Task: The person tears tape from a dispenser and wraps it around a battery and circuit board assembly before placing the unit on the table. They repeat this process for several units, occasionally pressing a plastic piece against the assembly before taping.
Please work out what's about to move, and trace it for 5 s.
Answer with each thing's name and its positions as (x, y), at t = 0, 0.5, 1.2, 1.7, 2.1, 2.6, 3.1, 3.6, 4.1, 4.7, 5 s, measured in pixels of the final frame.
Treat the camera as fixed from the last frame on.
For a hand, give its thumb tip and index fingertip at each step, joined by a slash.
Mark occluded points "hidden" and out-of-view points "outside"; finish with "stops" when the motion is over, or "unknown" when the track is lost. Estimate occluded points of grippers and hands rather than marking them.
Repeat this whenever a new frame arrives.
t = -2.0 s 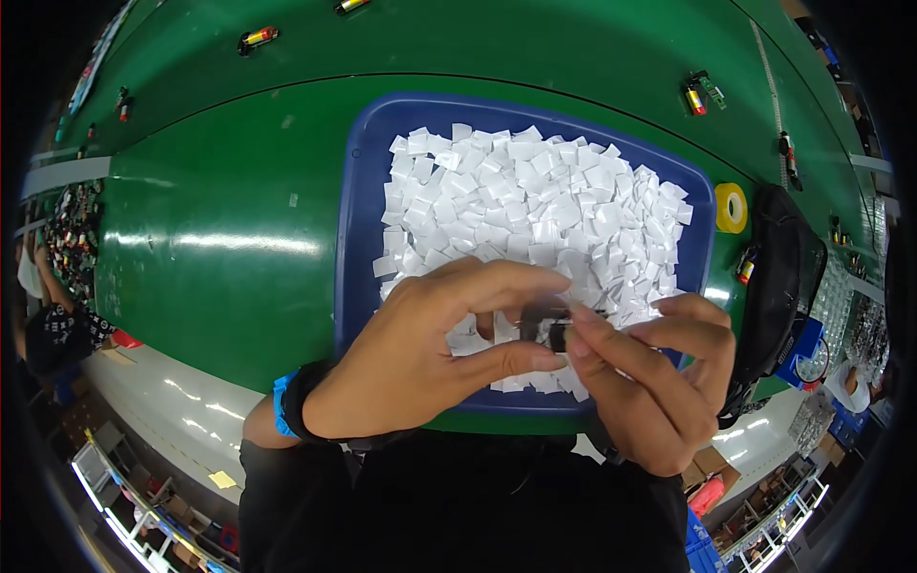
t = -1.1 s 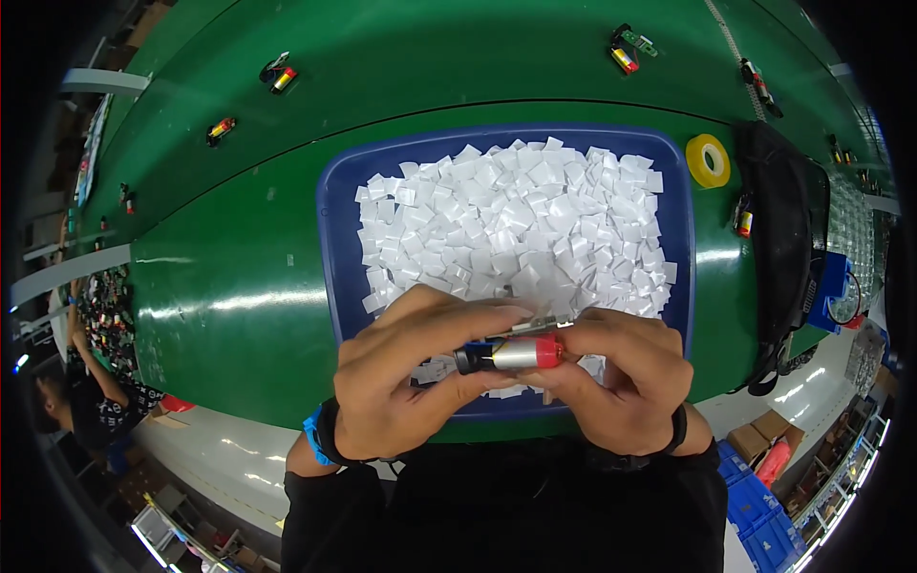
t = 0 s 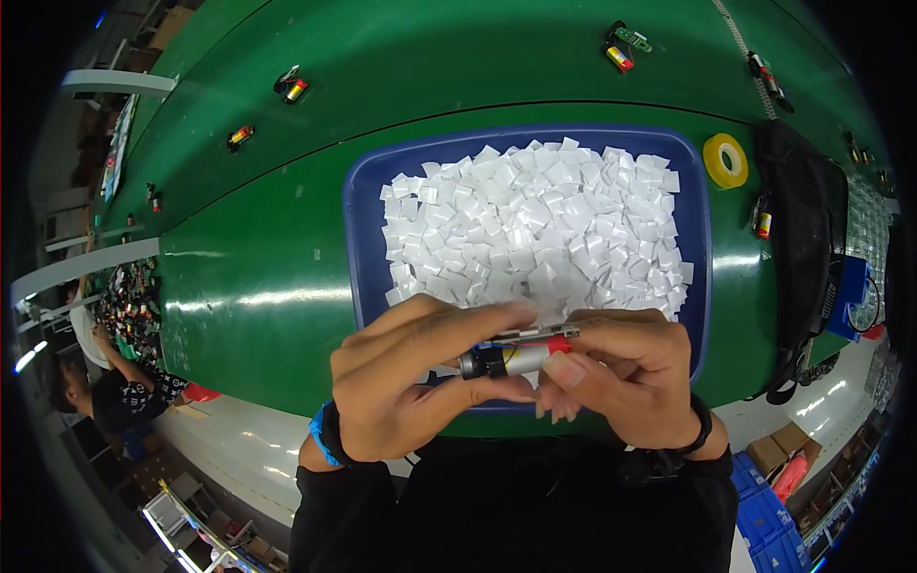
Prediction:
battery and circuit board assembly: (519, 354) (517, 371) (509, 345) (519, 354) (394, 86) (275, 124) stops
battery and circuit board assembly: (292, 86) (292, 86) (292, 86) (292, 86) (292, 86) (273, 106) (454, 261) (528, 299) (527, 291) (538, 291) (572, 276)
left hand: (519, 388)/(506, 309) (518, 391)/(513, 334) (503, 367)/(514, 333) (519, 389)/(521, 344) (400, 105)/(397, 112) (259, 95)/(251, 94) (439, 269)/(435, 222) (491, 334)/(517, 347) (485, 344)/(506, 362) (487, 343)/(498, 360) (518, 348)/(530, 334)
right hand: (549, 366)/(532, 359) (537, 394)/(520, 376) (532, 375)/(543, 334) (542, 396)/(558, 348) (559, 325)/(572, 243) (580, 301)/(606, 278) (583, 300)/(614, 294) (566, 328)/(573, 308) (566, 330)/(573, 313) (614, 260)/(620, 229) (584, 306)/(594, 254)

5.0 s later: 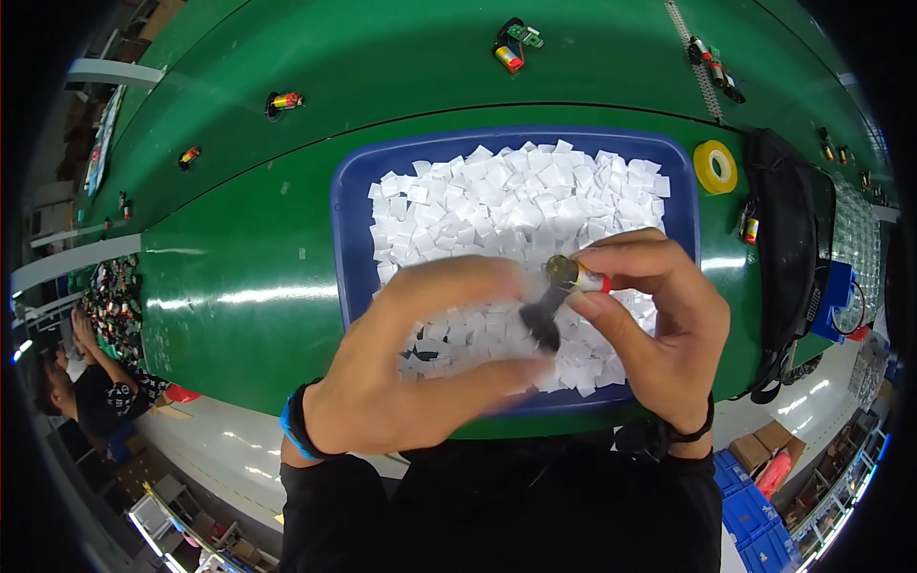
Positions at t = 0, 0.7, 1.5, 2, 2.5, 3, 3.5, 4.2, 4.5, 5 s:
battery and circuit board assembly: (559, 294) (481, 348) (467, 326) (452, 316) (496, 304) (527, 322) (536, 344) (515, 334) (496, 338) (346, 184)
left hand: (500, 357)/(512, 346) (477, 322)/(499, 311) (491, 352)/(525, 296) (509, 363)/(530, 306) (504, 333)/(516, 270) (509, 344)/(520, 287) (515, 363)/(526, 311) (487, 325)/(502, 305) (501, 355)/(506, 324) (394, 40)/(375, 30)
right hand: (568, 315)/(580, 263) (540, 370)/(547, 345) (545, 343)/(549, 332) (546, 332)/(552, 319) (526, 368)/(557, 315) (533, 362)/(564, 318) (539, 368)/(547, 328) (525, 356)/(541, 293) (523, 375)/(519, 331) (529, 344)/(554, 321)

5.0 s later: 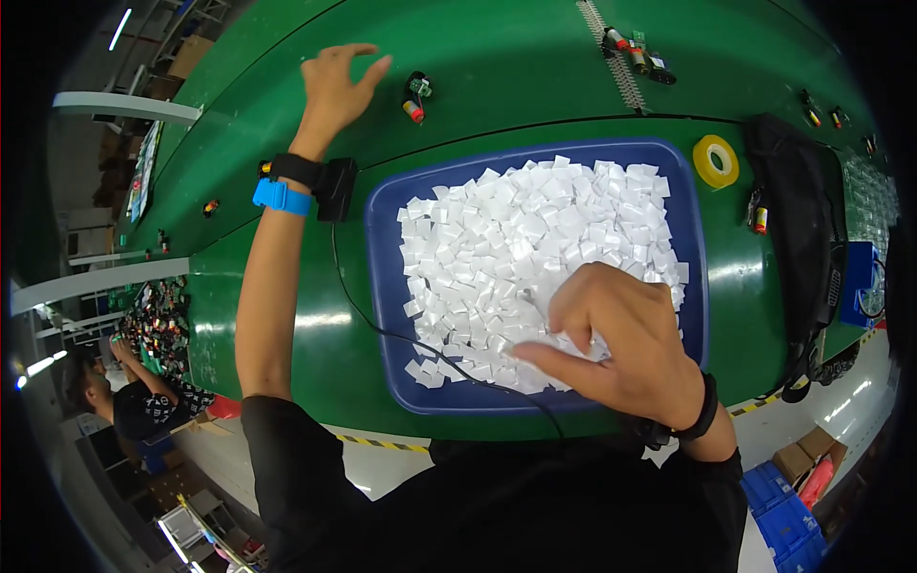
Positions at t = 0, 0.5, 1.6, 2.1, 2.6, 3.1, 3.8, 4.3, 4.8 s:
battery and circuit board assembly: (361, 214) (284, 153) stops
battery and circuit board assembly: (415, 97) (474, 224) (538, 343) (547, 307) (539, 340) (521, 320) (499, 309) (515, 356) (514, 345)
left hand: (412, 77)/(395, 68) (456, 242)/(464, 187) (488, 379)/(504, 387) (516, 336)/(515, 304) (507, 354)/(518, 337) (505, 331)/(525, 297) (494, 341)/(496, 286) (507, 375)/(499, 325) (498, 354)/(517, 310)
right hand: (540, 341)/(557, 316) (553, 302)/(574, 271) (581, 281)/(566, 256) (564, 320)/(558, 279) (561, 351)/(562, 321) (550, 340)/(546, 325) (550, 339)/(568, 305) (528, 377)/(543, 347) (529, 362)/(537, 324)

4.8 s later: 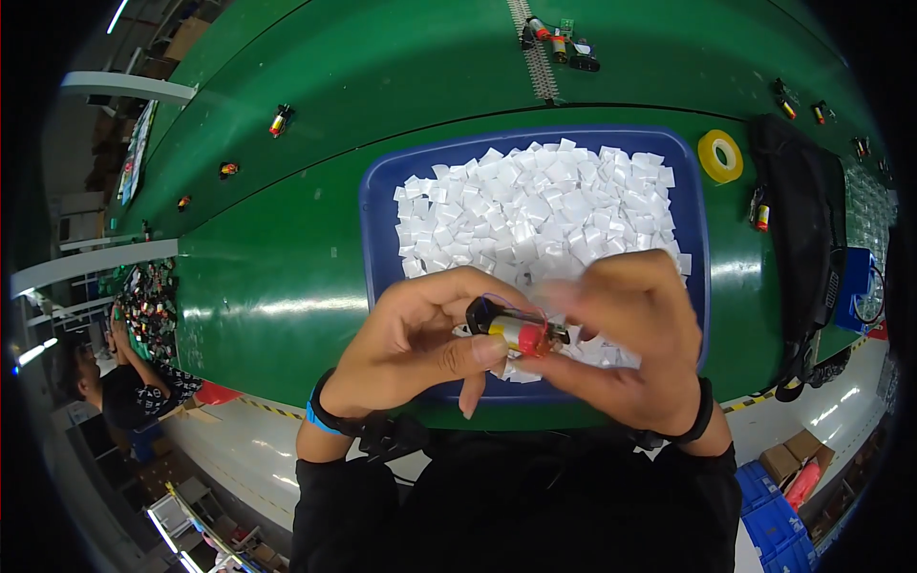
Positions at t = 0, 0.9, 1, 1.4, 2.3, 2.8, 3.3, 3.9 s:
battery and circuit board assembly: (513, 329) (520, 331) (525, 330) (530, 300) (409, 64) (341, 83) stops
battery and circuit board assembly: (572, 50) (572, 50) (572, 50) (572, 50) (572, 50) (536, 50) (573, 241) (536, 286)
left hand: (497, 339)/(516, 293) (519, 354)/(538, 315) (526, 350)/(542, 313) (539, 316)/(539, 292) (417, 66)/(405, 65) (541, 57)/(521, 45) (547, 276)/(543, 263) (495, 327)/(489, 294)
right hand: (529, 349)/(540, 308) (536, 366)/(537, 322) (541, 357)/(544, 316) (550, 328)/(549, 292) (575, 302)/(627, 304) (572, 281)/(618, 269) (588, 283)/(605, 217) (588, 315)/(589, 314)

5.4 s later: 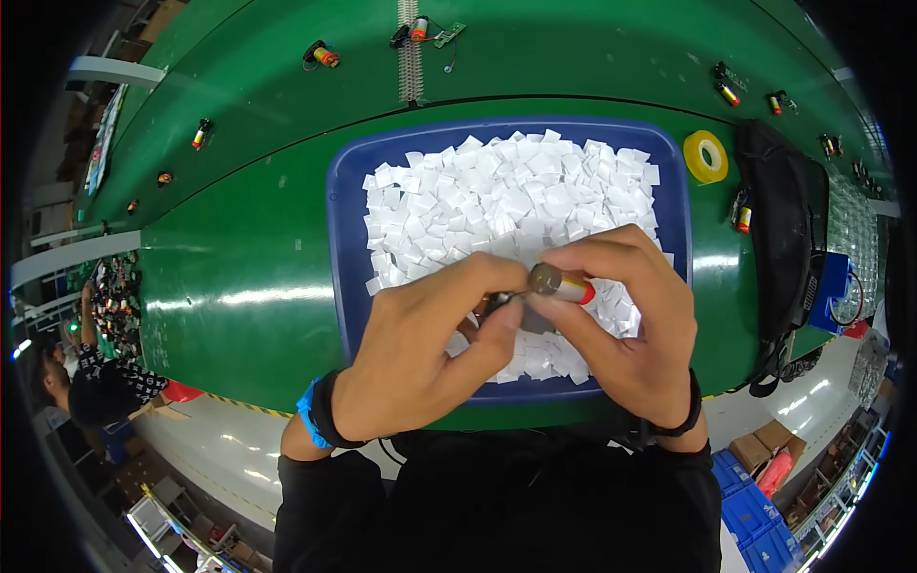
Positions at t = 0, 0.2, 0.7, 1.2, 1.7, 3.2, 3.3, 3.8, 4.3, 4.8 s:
battery and circuit board assembly: (542, 294) (512, 301) (504, 302) (518, 288) (515, 277) (513, 174) (495, 68) (441, 52) stops
battery and circuit board assembly: (421, 32) (421, 32) (421, 32) (421, 32) (421, 32) (421, 32) (421, 32) (350, 51) (349, 101) (463, 353)
left hand: (511, 313)/(513, 275) (487, 303)/(495, 279) (469, 268)/(493, 263) (495, 316)/(513, 264) (498, 305)/(508, 249) (532, 185)/(521, 178) (516, 75)/(498, 86) (352, 44)/(332, 33) (326, 93)/(327, 98) (468, 282)/(486, 288)
right hand: (543, 303)/(559, 259) (537, 327)/(550, 281) (537, 338)/(525, 313) (553, 314)/(534, 279) (549, 321)/(579, 274) (546, 300)/(596, 255) (563, 297)/(620, 282) (584, 279)/(631, 287) (552, 295)/(566, 265) (520, 382)/(524, 352)

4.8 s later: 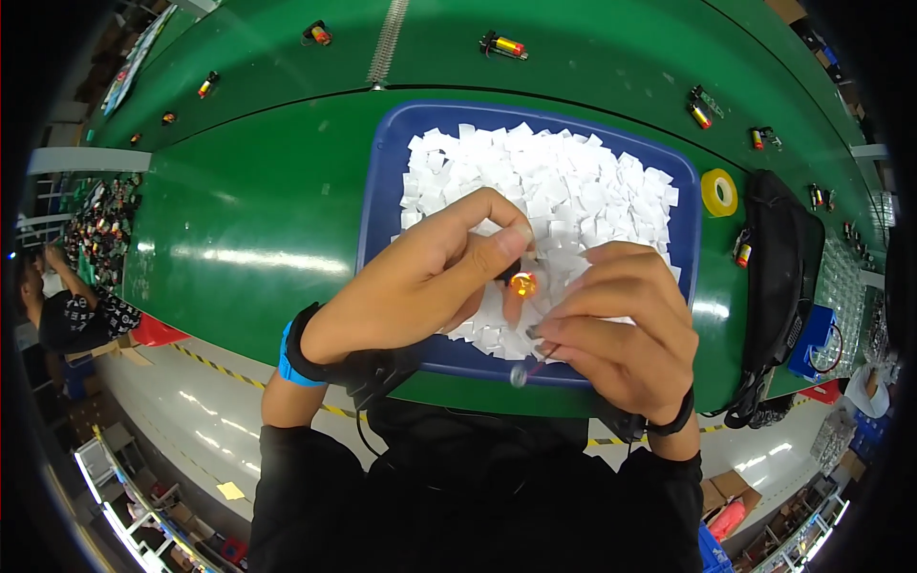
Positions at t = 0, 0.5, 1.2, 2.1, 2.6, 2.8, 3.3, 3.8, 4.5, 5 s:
battery and circuit board assembly: (526, 288) (510, 240) (514, 228) (518, 259) (525, 247) (532, 241) (530, 226) (528, 224) (519, 227) (519, 282)
left hand: (521, 239)/(526, 254) (497, 262)/(520, 261) (512, 233)/(530, 257) (533, 269)/(571, 271) (535, 282)/(571, 263) (539, 294)/(569, 259) (533, 277)/(567, 251) (539, 287)/(571, 246) (528, 279)/(551, 256) (504, 256)/(534, 272)
right hand: (548, 346)/(564, 310) (604, 284)/(611, 263) (639, 267)/(647, 245) (578, 300)/(587, 275) (571, 307)/(577, 276) (564, 297)/(579, 270) (568, 288)/(582, 266) (567, 287)/(582, 265) (558, 309)/(608, 229) (571, 372)/(582, 293)

